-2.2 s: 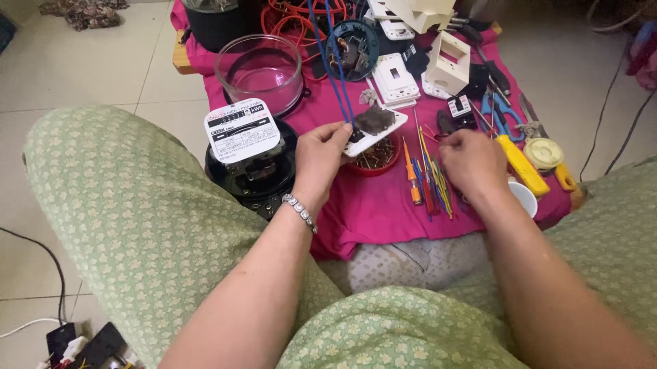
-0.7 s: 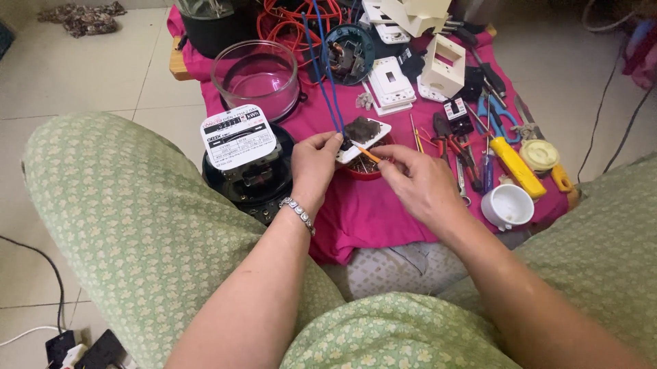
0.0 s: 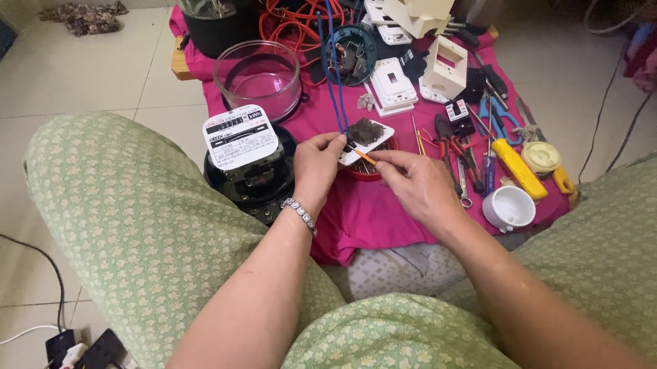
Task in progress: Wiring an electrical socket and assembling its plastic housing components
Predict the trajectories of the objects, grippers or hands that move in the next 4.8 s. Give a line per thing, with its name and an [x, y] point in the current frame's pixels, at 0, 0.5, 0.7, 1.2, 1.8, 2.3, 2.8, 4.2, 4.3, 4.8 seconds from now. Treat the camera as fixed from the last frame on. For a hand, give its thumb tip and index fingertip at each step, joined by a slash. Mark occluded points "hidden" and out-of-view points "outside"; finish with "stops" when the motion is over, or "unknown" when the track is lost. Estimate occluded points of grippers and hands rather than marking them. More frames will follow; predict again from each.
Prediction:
right hand: [385, 169]/[371, 159] [381, 173]/[372, 163] [382, 177]/[373, 161] [384, 171]/[374, 163] [381, 176]/[379, 162] [382, 172]/[382, 166] [386, 170]/[386, 167] [384, 167]/[381, 160] stops

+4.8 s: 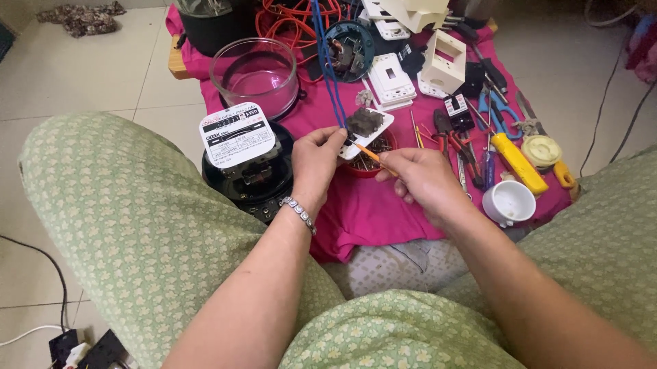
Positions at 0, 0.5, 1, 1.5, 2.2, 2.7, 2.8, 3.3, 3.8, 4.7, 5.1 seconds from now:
white socket plate with blue wires: [366, 130] [367, 131] [371, 135] [363, 131] [365, 132] [367, 137] [368, 137] [378, 144] [363, 134] [366, 137] [367, 138]
left hand: [342, 132]/[339, 130] [342, 134]/[338, 131] [349, 138]/[348, 134] [340, 132]/[337, 130] [342, 135]/[338, 132] [345, 140]/[344, 136] [346, 140]/[345, 136] [357, 148]/[357, 143] [342, 136]/[340, 135] stops
right hand: [385, 156]/[378, 161] [385, 158]/[378, 163] [379, 168]/[375, 159] [385, 163]/[378, 151] [382, 166]/[375, 153] [378, 173]/[375, 160] [380, 172]/[376, 161] [378, 172]/[371, 164] [385, 170]/[379, 159] [381, 170]/[377, 160] [385, 166]/[378, 161]

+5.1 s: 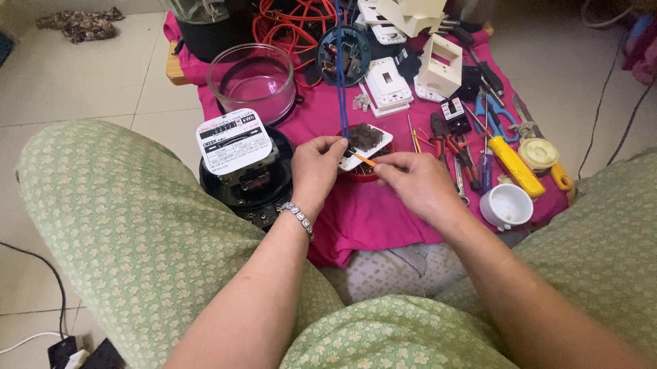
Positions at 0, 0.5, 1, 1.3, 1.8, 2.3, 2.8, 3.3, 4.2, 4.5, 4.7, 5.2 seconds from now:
small orange screwdriver: [372, 164] [372, 166] [376, 170] [374, 168] [373, 166] [384, 179] [369, 164] [369, 163] [371, 164] [387, 181] [373, 167] [371, 165]

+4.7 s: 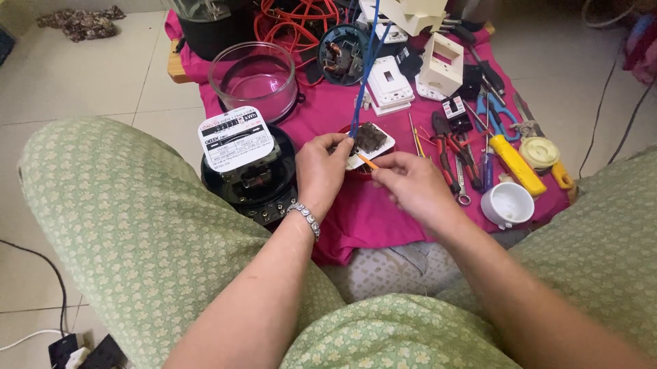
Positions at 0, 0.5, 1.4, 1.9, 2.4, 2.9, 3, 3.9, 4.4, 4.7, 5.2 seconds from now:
small orange screwdriver: [374, 166] [372, 164] [383, 176] [387, 180] [386, 181] [386, 180] [386, 180] [372, 164] [374, 164] [388, 180] [388, 182]

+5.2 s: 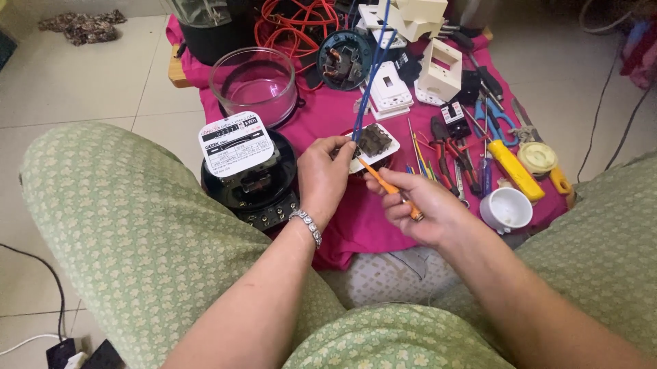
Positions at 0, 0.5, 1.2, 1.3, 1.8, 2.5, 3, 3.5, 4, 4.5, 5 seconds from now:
white socket plate with blue wires: [374, 146] [372, 144] [371, 146] [372, 146] [372, 141] [353, 128] [364, 136] [390, 145] [385, 151] stops
small orange screwdriver: [387, 186] [372, 167] [378, 179] [381, 182] [383, 181] [381, 152] [382, 160] [431, 124] [427, 128] [428, 129] [423, 132]
left hand: [351, 147]/[350, 143] [350, 146]/[351, 141] [351, 148]/[350, 144] [350, 148]/[350, 144] [348, 145]/[346, 140] [329, 127]/[333, 131] [338, 131]/[339, 131] [363, 135]/[366, 132] [368, 143]/[366, 137] [362, 139]/[363, 133] [361, 140]/[362, 135]
right hand: [382, 172]/[372, 178] [378, 179]/[377, 169] [375, 173]/[372, 170] [376, 172]/[372, 170] [375, 169]/[370, 172] [383, 164]/[380, 149] [381, 173]/[376, 155] [438, 110]/[419, 144] [412, 136]/[412, 153] [415, 135]/[410, 154] [409, 136]/[404, 154]

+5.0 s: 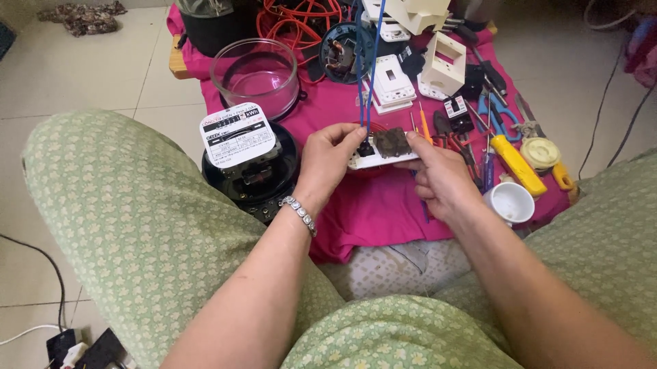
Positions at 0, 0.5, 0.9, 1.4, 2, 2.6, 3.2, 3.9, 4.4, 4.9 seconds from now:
left hand: [363, 133]/[364, 129] [365, 135]/[363, 132] [353, 125]/[355, 122] [346, 109]/[354, 113] [345, 108]/[352, 103] [352, 118]/[351, 103] [362, 126]/[364, 117] [358, 131]/[363, 123] [369, 144]/[374, 132] [366, 129]/[373, 123]
right hand: [411, 130]/[406, 149] [408, 134]/[406, 153] [414, 135]/[413, 154] [408, 141]/[407, 156] [407, 143]/[406, 159] [407, 145]/[405, 158] [407, 145]/[404, 160] [410, 144]/[408, 158] [413, 137]/[409, 153] [412, 135]/[410, 154]

